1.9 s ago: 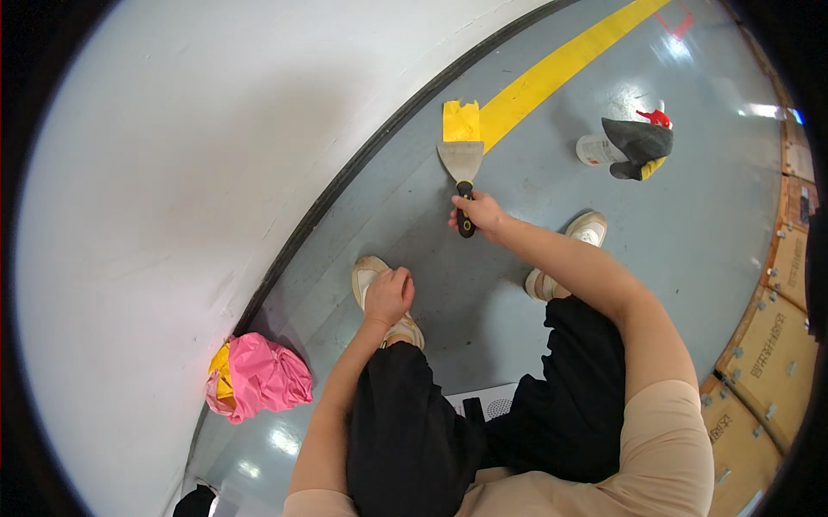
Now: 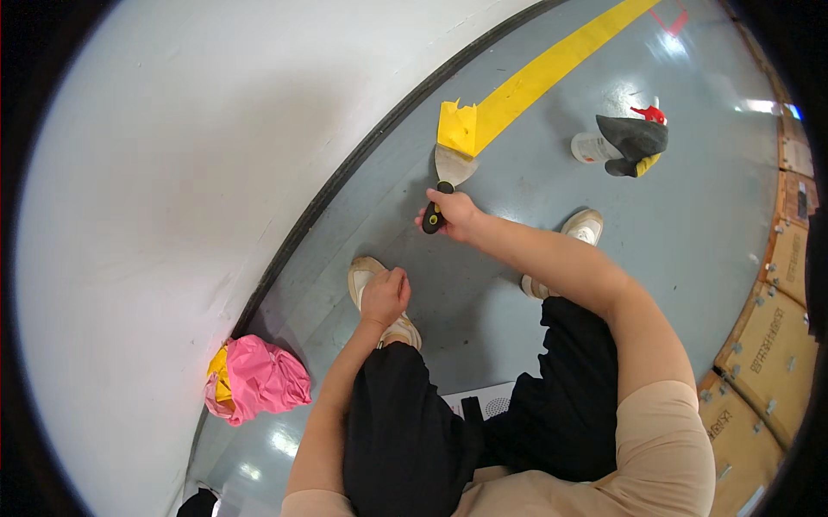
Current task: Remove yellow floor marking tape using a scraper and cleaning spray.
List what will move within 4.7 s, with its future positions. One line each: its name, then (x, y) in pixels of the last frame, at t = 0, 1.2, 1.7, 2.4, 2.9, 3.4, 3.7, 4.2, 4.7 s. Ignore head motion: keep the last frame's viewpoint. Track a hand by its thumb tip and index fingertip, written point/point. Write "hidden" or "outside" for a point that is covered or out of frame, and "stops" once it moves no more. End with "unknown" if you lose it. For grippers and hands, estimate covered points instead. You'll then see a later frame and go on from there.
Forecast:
right hand: (424, 194)/(425, 206) (414, 196)/(415, 206) (409, 194)/(412, 205) (409, 199)/(412, 211) (418, 193)/(421, 203) (414, 203)/(420, 211) (419, 215)/(424, 222) (418, 206)/(422, 216) (427, 207)/(431, 216)

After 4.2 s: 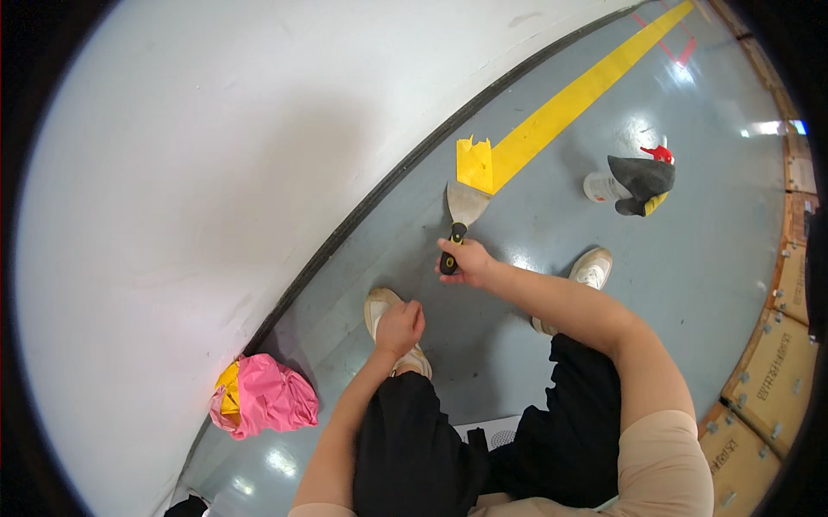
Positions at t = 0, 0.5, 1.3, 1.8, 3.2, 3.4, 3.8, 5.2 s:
metal scraper with black and yellow handle: (459, 227) (465, 227) (485, 249) (507, 242) (472, 210) (476, 211) (454, 256) (453, 230)
right hand: (439, 241)/(441, 250) (447, 242)/(451, 251) (474, 268)/(477, 275) (503, 262)/(510, 265) (458, 233)/(464, 241) (461, 224)/(465, 234) (439, 274)/(445, 281) (441, 244)/(448, 255)

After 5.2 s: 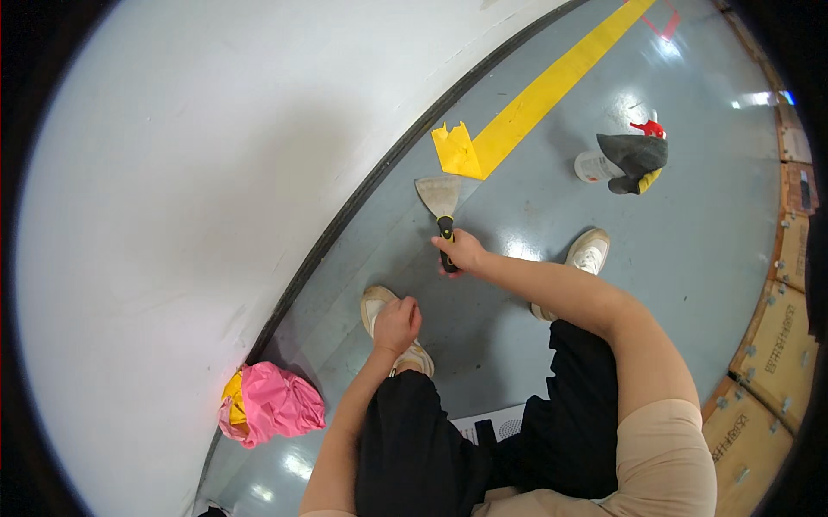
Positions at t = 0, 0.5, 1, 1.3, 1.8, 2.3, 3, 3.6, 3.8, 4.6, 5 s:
metal scraper with black and yellow handle: (445, 221) (437, 243) (443, 230) (446, 209) (444, 218) (430, 208) (453, 207) (447, 204) (436, 231) (440, 228) (469, 181)
yellow floor marking tape: (457, 151) (457, 151) (457, 151) (461, 152) (461, 152) (461, 152) (477, 156) (479, 156) (472, 155) (472, 155) (471, 144)
right hand: (433, 236)/(442, 247) (419, 259)/(426, 266) (420, 242)/(423, 251) (422, 220)/(424, 230) (419, 229)/(421, 240) (419, 219)/(421, 227) (445, 214)/(444, 226) (434, 205)/(430, 222) (425, 238)/(425, 252) (424, 239)/(425, 249) (447, 187)/(446, 197)

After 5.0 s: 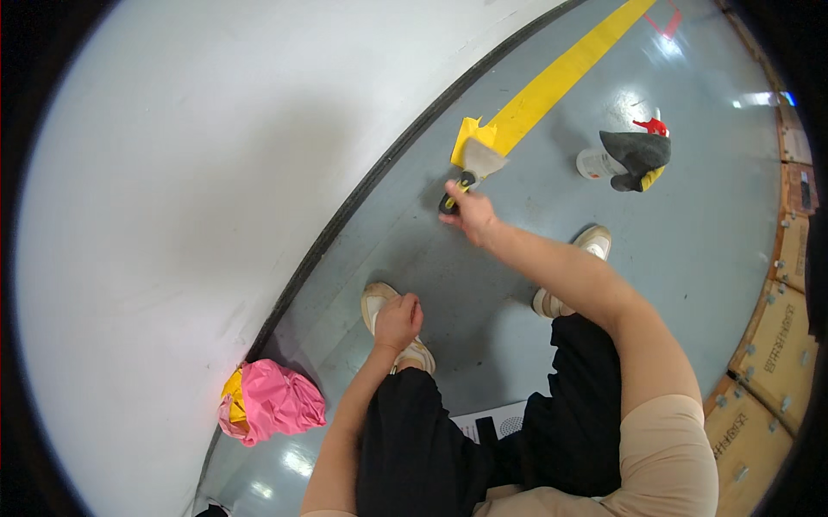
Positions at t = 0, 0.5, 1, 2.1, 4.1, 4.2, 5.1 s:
metal scraper with black and yellow handle: (468, 178) (434, 235) (452, 201) (468, 182) (468, 224) (473, 216) (464, 224)
right hand: (446, 184)/(445, 194) (420, 245)/(420, 256) (439, 208)/(437, 219) (446, 187)/(445, 199) (454, 244)/(457, 250) (459, 231)/(461, 237) (451, 244)/(457, 248)

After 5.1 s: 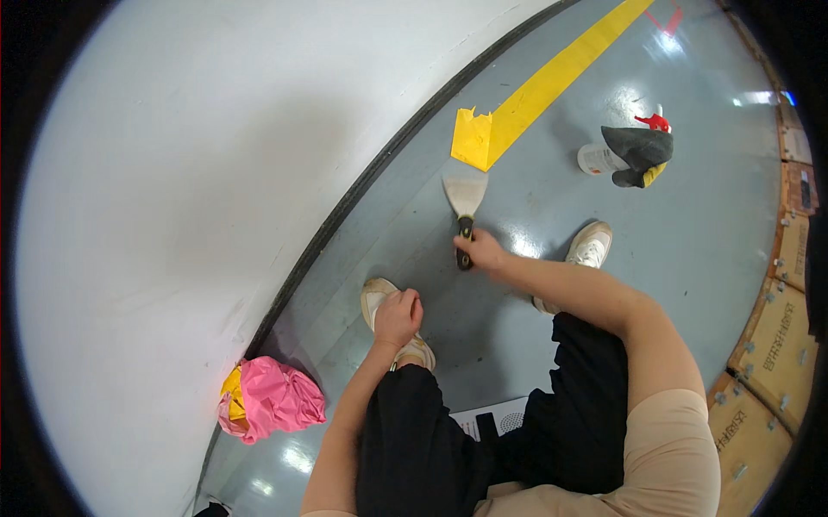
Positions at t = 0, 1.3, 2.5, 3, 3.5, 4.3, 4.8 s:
metal scraper with black and yellow handle: (466, 220) (473, 207) (439, 197) (440, 212) (437, 212) (447, 208) (468, 207)
yellow floor marking tape: (472, 138) (472, 138) (478, 135) (493, 136) (493, 136) (497, 139) (502, 138)
left hand: (418, 301)/(414, 299) (468, 209)/(475, 229) (444, 204)/(435, 228) (440, 214)/(429, 239) (439, 217)/(424, 239) (452, 215)/(440, 238) (474, 214)/(472, 231)
right hand: (453, 240)/(459, 244) (476, 226)/(480, 230) (591, 227)/(594, 232) stops

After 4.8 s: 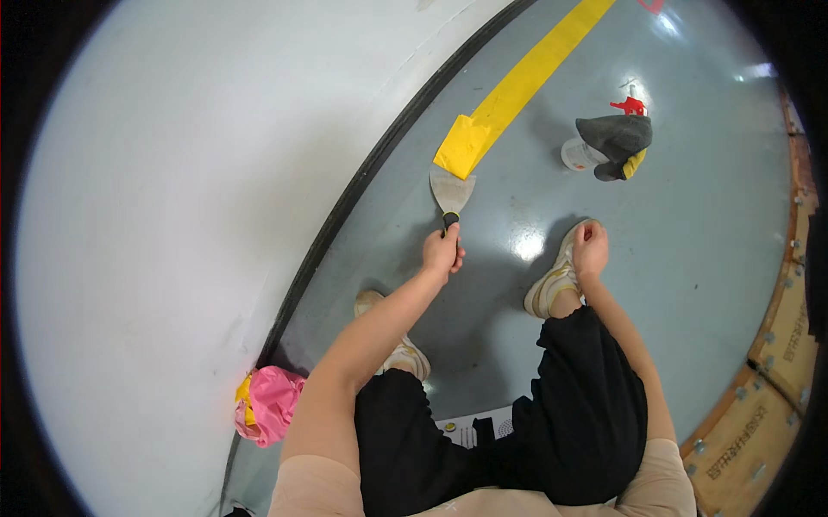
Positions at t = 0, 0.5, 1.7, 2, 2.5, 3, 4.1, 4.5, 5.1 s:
metal scraper with black and yellow handle: (450, 216) (456, 214) (457, 216) (455, 210) (445, 208) (444, 209) (440, 209) (443, 207) (428, 203)
left hand: (456, 222)/(456, 239) (464, 222)/(463, 234) (465, 222)/(465, 233) (462, 216)/(463, 227) (451, 216)/(452, 226) (450, 214)/(451, 225) (444, 217)/(444, 228) (445, 214)/(446, 225) (431, 212)/(430, 223)

